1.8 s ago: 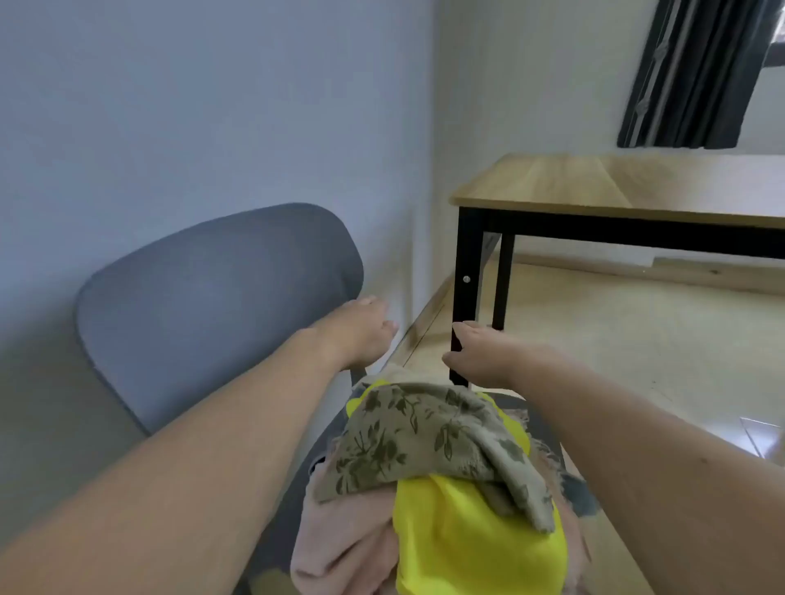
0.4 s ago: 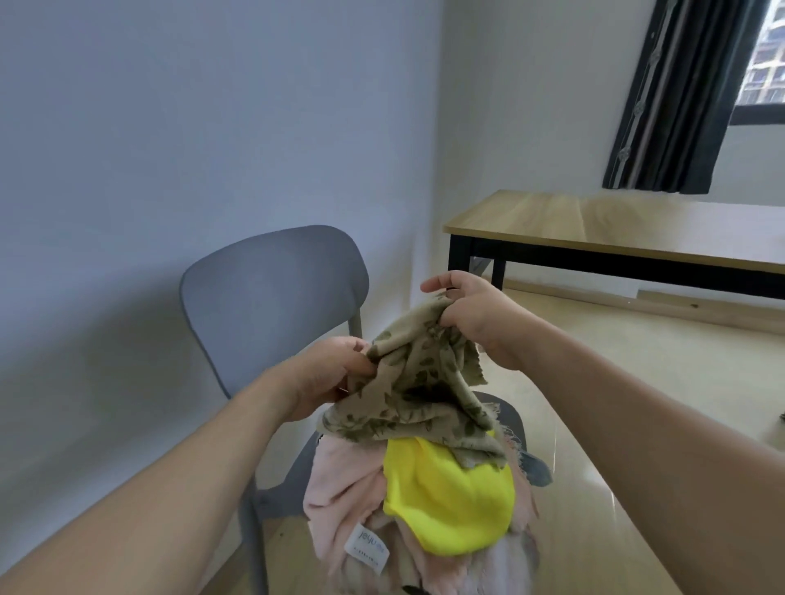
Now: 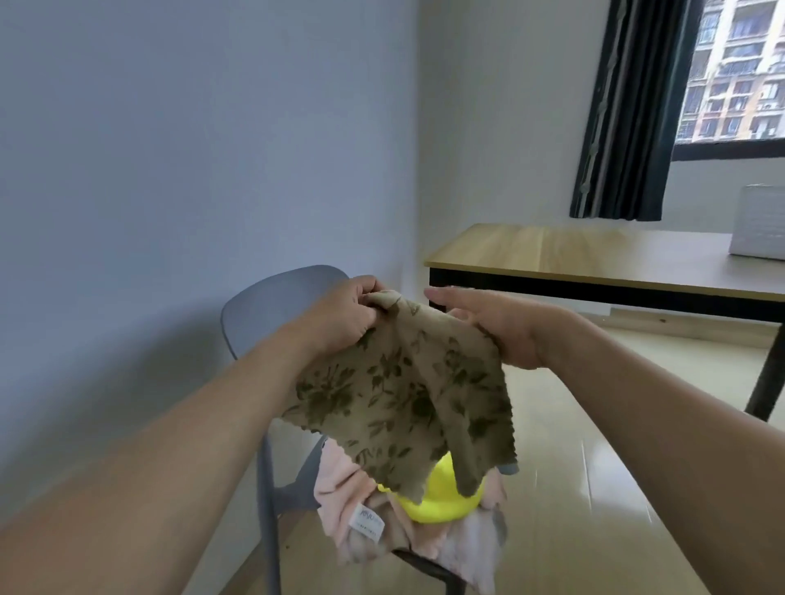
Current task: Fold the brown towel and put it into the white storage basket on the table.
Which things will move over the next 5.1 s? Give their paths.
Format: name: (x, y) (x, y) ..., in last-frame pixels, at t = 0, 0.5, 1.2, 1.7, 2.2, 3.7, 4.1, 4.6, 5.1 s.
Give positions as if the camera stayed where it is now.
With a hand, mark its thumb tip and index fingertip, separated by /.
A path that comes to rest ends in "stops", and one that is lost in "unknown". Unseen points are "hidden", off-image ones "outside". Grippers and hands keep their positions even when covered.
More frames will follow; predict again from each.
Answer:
brown floral towel: (405, 386) (397, 408) (440, 454) (448, 371) (424, 465) outside (466, 592) (467, 557) (480, 559)
left hand: (376, 317)/(392, 315) (406, 340)/(406, 325) (355, 367)/(358, 369) (366, 345)/(355, 356) (367, 462)/(363, 472) (380, 537)/(371, 565) (382, 534)/(384, 536) (371, 508)/(385, 520) (417, 516)/(396, 535)
right hand: (420, 302)/(422, 341) (467, 323)/(472, 304) (511, 308)/(499, 318) (554, 307)/(546, 315) (518, 432)/(512, 442) (577, 520)/(563, 518) (579, 547)/(568, 519) (573, 509)/(564, 532) (577, 513)/(559, 515)

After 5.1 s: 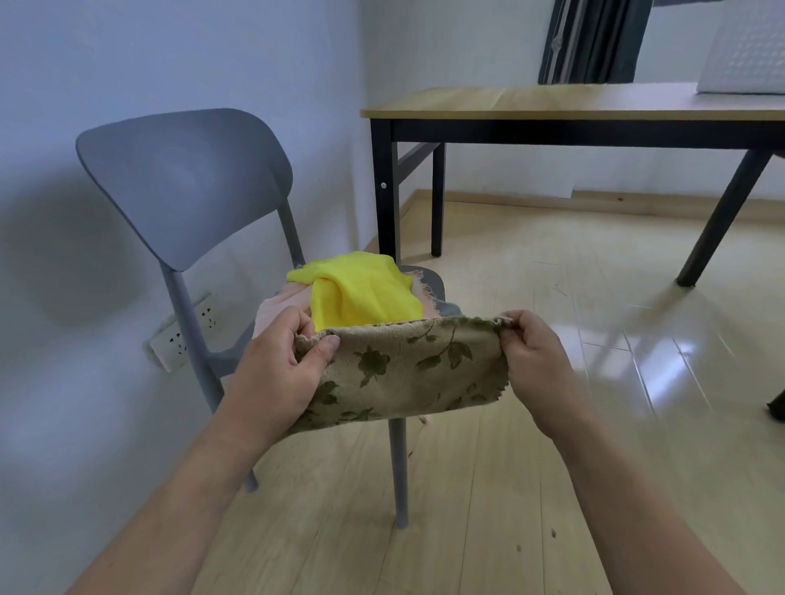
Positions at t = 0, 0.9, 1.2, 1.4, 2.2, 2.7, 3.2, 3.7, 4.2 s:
brown floral towel: (402, 368) (425, 382) (408, 421) (385, 418) (385, 411) (381, 415) (395, 416) (431, 404) (426, 431)
left hand: (335, 335)/(308, 350) (361, 376)/(329, 402) (369, 379)/(347, 393) (365, 338)/(369, 370) (377, 355)/(377, 339) (379, 363)/(384, 354) (381, 365)/(381, 353) (406, 402)/(384, 409) (424, 407)/(379, 406)
right hand: (506, 324)/(487, 327) (527, 344)/(524, 344) (494, 341)/(499, 346) (478, 335)/(481, 343) (419, 366)/(400, 349) (405, 380)/(395, 356) (410, 367)/(420, 367) (453, 348)/(455, 348) (451, 344)/(454, 345)

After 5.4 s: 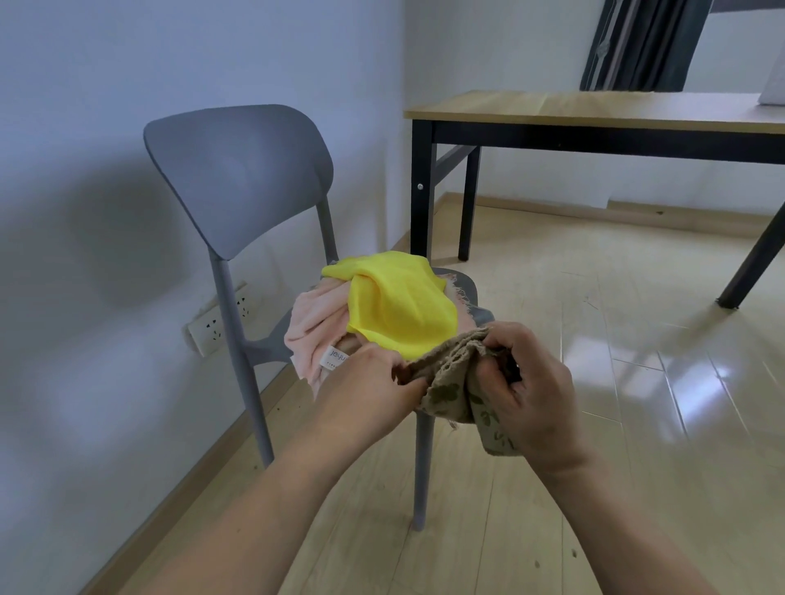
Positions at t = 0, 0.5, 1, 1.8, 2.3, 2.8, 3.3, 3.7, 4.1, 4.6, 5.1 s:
brown floral towel: (456, 386) (460, 384) (468, 419) (435, 384) (435, 366) (443, 353) (450, 358) (425, 373) (428, 369) (449, 361) (450, 241)
left hand: (429, 376)/(405, 391) (391, 358)/(384, 361) (443, 385)/(441, 381) (415, 332)/(422, 314) (399, 347)/(405, 315) (392, 353)/(402, 337) (394, 351)/(383, 355) (373, 355)/(394, 345) (380, 339)/(408, 347) (416, 314)/(415, 326) (419, 204)/(423, 223)
right hand: (483, 353)/(483, 345) (516, 345)/(514, 341) (494, 345)/(488, 322) (479, 342)/(458, 333) (469, 363)/(468, 350) (488, 344)/(486, 332) (506, 353)/(509, 311) (446, 407)/(451, 358) (463, 361)/(469, 331) (482, 329)/(474, 328) (482, 215)/(471, 220)

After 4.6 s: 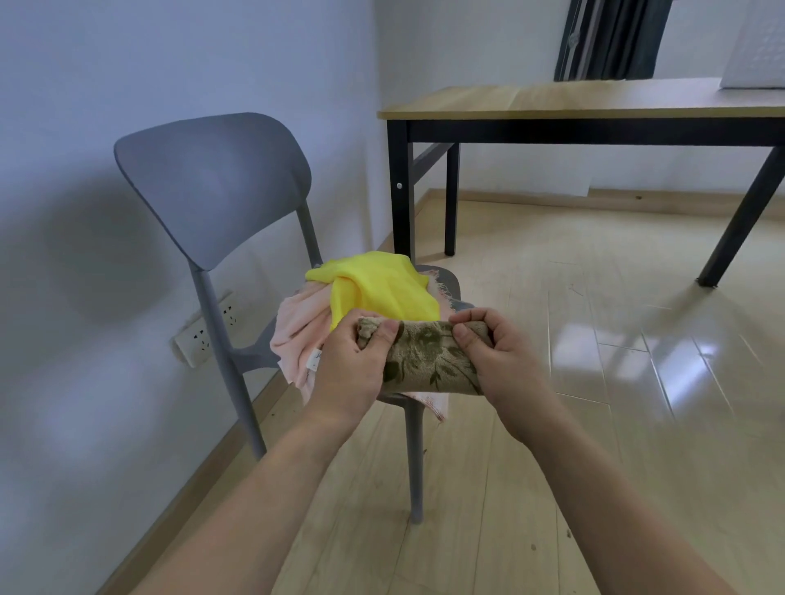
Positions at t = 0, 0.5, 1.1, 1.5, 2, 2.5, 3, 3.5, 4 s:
brown floral towel: (427, 357) (422, 222) outside outside outside outside outside outside outside
left hand: (392, 313)/(392, 326) (395, 205)/(400, 224) outside outside outside outside outside outside outside
right hand: (457, 324)/(449, 324) (456, 212)/(446, 217) outside outside outside outside outside outside outside

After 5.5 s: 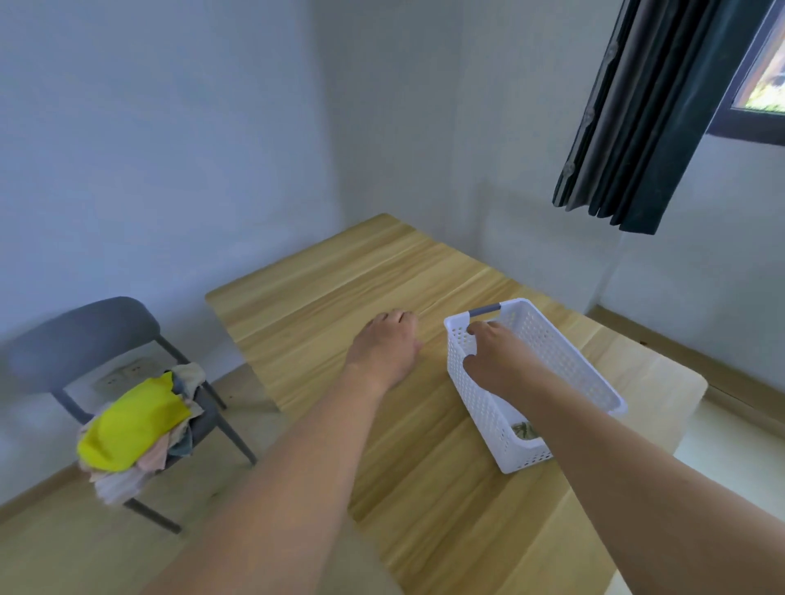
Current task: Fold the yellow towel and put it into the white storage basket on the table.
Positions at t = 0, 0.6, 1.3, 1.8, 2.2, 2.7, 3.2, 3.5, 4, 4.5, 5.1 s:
yellow towel: (133, 423) (133, 423) (133, 423) (133, 423) (133, 423) (134, 436) (122, 435) (60, 440) outside outside outside
left hand: (418, 335)/(411, 314) (154, 332)/(161, 315) outside outside (115, 363)/(126, 365) (152, 387)/(165, 384) (134, 377)/(141, 373) (76, 373)/(80, 378) outside outside (1, 473)/outside
right hand: (475, 357)/(471, 333) (228, 350)/(238, 319) (6, 331)/(34, 310) (25, 331)/(53, 317) (139, 385)/(142, 384) (166, 403)/(178, 406) (174, 408)/(174, 409) (130, 408)/(129, 408) outside (32, 491)/(18, 484) outside/(17, 480)

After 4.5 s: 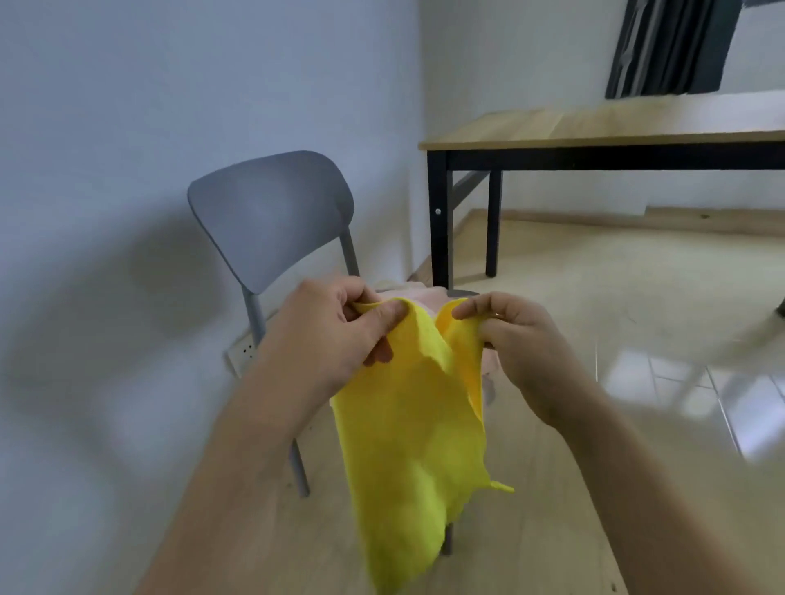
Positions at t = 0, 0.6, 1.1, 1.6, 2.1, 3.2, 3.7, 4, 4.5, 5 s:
yellow towel: (411, 429) (413, 405) (481, 411) (436, 418) (440, 437) (437, 403) (429, 378) (430, 382) (423, 404) (415, 424)
left hand: (402, 301)/(393, 325) (406, 300)/(396, 336) (382, 360)/(354, 392) (375, 319)/(359, 329) (377, 324)/(362, 321) (384, 417)/(405, 403) (366, 348)/(370, 344) (376, 346)/(382, 345) (364, 358)/(383, 356) (369, 364)/(385, 363)
right hand: (480, 330)/(449, 318) (417, 341)/(426, 326) (497, 301)/(490, 294) (528, 322)/(506, 325) (550, 314)/(513, 311) (514, 372)/(496, 374) (473, 319)/(461, 316) (463, 335)/(448, 326) (487, 375)/(478, 375) (482, 402)/(474, 408)

